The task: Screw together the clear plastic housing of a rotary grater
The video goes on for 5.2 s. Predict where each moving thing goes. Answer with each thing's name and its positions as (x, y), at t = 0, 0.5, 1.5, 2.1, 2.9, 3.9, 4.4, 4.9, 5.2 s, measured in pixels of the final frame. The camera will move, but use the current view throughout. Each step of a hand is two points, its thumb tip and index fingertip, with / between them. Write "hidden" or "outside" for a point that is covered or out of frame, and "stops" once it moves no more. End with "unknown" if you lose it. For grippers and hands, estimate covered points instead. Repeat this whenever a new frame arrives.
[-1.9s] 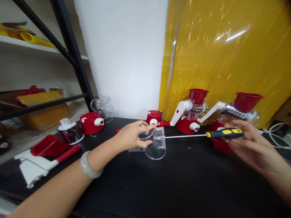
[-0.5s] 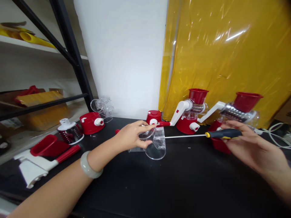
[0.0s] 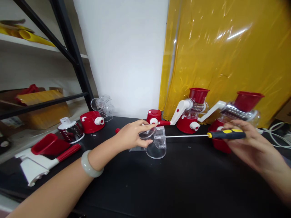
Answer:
left hand: (149, 141)/(156, 126) (150, 141)/(156, 126) (150, 141)/(156, 126) (150, 140)/(156, 126) (150, 140)/(157, 125) (150, 140)/(157, 125) (150, 140)/(157, 125) (150, 140)/(157, 125) (143, 153)/(151, 120)

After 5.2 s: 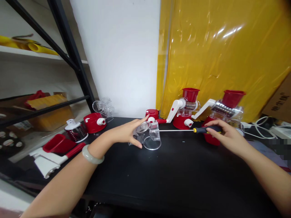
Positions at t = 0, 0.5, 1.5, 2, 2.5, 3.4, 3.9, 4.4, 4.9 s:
clear plastic grater housing: (147, 134) (144, 133) (134, 90) (130, 87) (130, 93) (133, 90) (134, 90) (134, 90) (137, 91)
black and yellow screwdriver: (192, 130) (191, 132) (162, 132) (164, 135) (172, 130) (168, 134) stops
left hand: (141, 147)/(148, 119) (132, 138)/(135, 124) (125, 61)/(114, 57) (121, 57)/(108, 53) (133, 75)/(115, 65) (125, 65)/(111, 67) (124, 64)/(111, 67) (124, 64)/(112, 67) (131, 66)/(117, 67)
right hand: (207, 128)/(207, 127) (204, 134)/(200, 128) (160, 145)/(161, 141) (163, 148)/(163, 145) (168, 141)/(169, 141) (168, 145)/(170, 145) (167, 145)/(169, 146) stops

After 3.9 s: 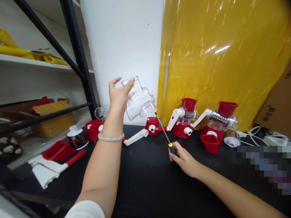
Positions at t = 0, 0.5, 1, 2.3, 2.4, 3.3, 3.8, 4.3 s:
black and yellow screwdriver: (169, 142) (169, 143) (169, 143) (165, 145) (165, 145) (165, 147) (165, 148) (167, 149)
left hand: (133, 78)/(120, 79) (133, 78)/(120, 79) (138, 80)/(125, 79) (134, 75)/(122, 72) stops
right hand: (169, 153)/(171, 154) (169, 153)/(170, 153) (168, 154)/(169, 154) (169, 152)/(162, 149) (168, 152)/(162, 150) (165, 158)/(163, 151) (162, 162)/(165, 157) (170, 170)/(164, 165)

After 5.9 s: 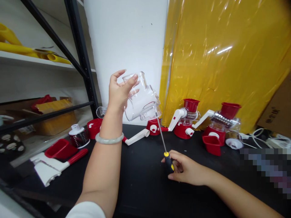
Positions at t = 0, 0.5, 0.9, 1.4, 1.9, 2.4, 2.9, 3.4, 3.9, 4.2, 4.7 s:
right hand: (168, 180)/(164, 165) (166, 176)/(163, 165) (165, 178)/(164, 167) (166, 178)/(163, 166) (166, 175)/(167, 166) (167, 174)/(163, 163) (167, 175)/(164, 165) (166, 176)/(161, 164) (165, 174)/(164, 164) (165, 173)/(161, 160) (166, 167)/(162, 155)

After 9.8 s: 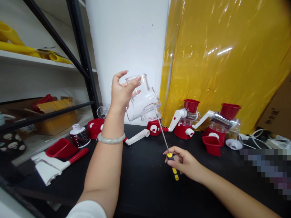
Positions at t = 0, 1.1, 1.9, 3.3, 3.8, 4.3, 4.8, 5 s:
clear plastic grater housing: (143, 99) (151, 123) (151, 131) (155, 134) stops
black and yellow screwdriver: (169, 151) (178, 161) (173, 151) stops
left hand: (139, 78)/(127, 71) (151, 115)/(139, 107) (140, 118)/(143, 122) (145, 118)/(144, 115) (145, 119)/(146, 119) (146, 121)/(148, 121) stops
right hand: (166, 163)/(167, 157) (184, 168)/(184, 164) (165, 142)/(165, 123) (165, 148)/(170, 128) (167, 147)/(170, 127) (169, 147)/(169, 129) (174, 143)/(170, 128) (169, 145)/(172, 126)

